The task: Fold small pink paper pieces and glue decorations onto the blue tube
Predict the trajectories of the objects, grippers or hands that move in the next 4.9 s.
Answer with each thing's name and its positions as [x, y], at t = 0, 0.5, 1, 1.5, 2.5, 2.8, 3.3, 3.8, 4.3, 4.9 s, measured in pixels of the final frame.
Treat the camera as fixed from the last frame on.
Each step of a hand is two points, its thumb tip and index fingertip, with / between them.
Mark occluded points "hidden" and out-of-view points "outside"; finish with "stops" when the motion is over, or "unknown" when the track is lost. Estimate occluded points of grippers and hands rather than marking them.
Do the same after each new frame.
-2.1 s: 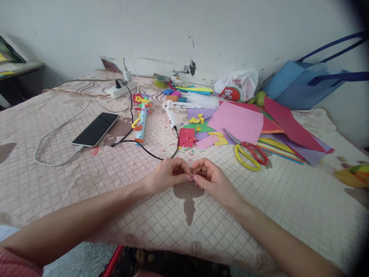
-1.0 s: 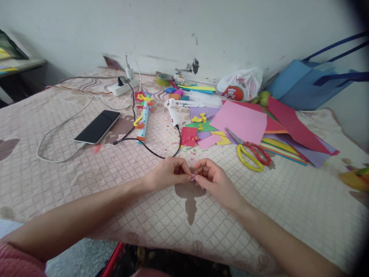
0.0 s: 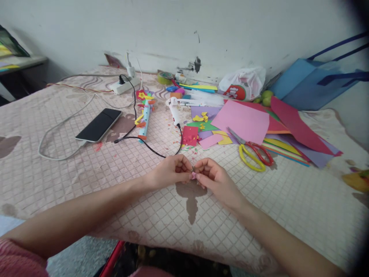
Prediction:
left hand: [197, 178]/[191, 172] [196, 178]/[191, 172] [196, 179]/[193, 171] [196, 176]/[192, 171] [198, 175]/[191, 168] [198, 175]/[191, 169] [197, 180]/[194, 170] [197, 176]/[194, 170] [189, 175]/[194, 178] [192, 174]/[194, 178]
right hand: [195, 175]/[195, 169] [194, 175]/[194, 170] [194, 174]/[196, 169] [196, 174]/[196, 169] [196, 171]/[198, 167] [196, 172]/[197, 169] [198, 170]/[199, 166] [198, 171]/[199, 167] [202, 177]/[197, 176] [201, 176]/[199, 178]

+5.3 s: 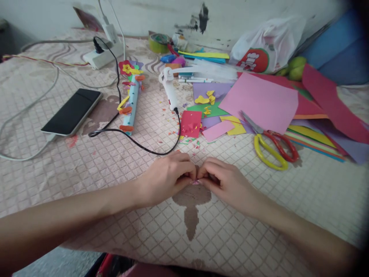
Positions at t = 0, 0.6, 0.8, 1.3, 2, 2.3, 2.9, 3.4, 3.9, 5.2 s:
left hand: [191, 178]/[192, 182] [192, 177]/[191, 182] [194, 177]/[190, 181] [192, 176]/[189, 182] [194, 177]/[192, 181] [194, 177]/[192, 181] [191, 176]/[193, 179] [190, 175]/[195, 174] [194, 178]/[195, 174] [191, 176]/[192, 165]
right hand: [202, 180]/[202, 183] [202, 179]/[201, 183] [203, 178]/[202, 183] [203, 178]/[202, 183] [210, 191]/[197, 190] [210, 190]/[197, 190] [208, 192]/[197, 193] [209, 193]/[197, 193] [209, 196]/[196, 195] [199, 178]/[196, 177]

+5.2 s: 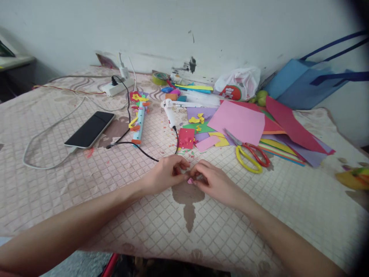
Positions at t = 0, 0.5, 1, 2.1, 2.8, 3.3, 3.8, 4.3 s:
small folded pink paper piece: [190, 181] [194, 168] [198, 164] [194, 169] stops
left hand: [188, 177]/[189, 169] [195, 174]/[191, 172] [200, 164]/[194, 168] [196, 166]/[191, 172] [198, 168]/[192, 173] [199, 169]/[191, 173] stops
right hand: [194, 180]/[192, 179] [195, 168]/[197, 166] [201, 162]/[200, 164] [195, 168]/[197, 174] [194, 169]/[197, 175] stops

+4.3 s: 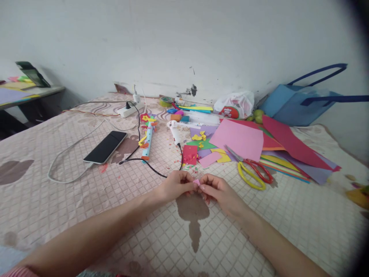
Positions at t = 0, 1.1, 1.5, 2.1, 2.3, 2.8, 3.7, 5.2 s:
left hand: [202, 186]/[195, 189] [203, 187]/[196, 190] [203, 185]/[196, 189] [204, 186]/[196, 189] [202, 186]/[195, 191] [203, 187]/[196, 189] [197, 173]/[200, 188] [203, 182]/[200, 190]

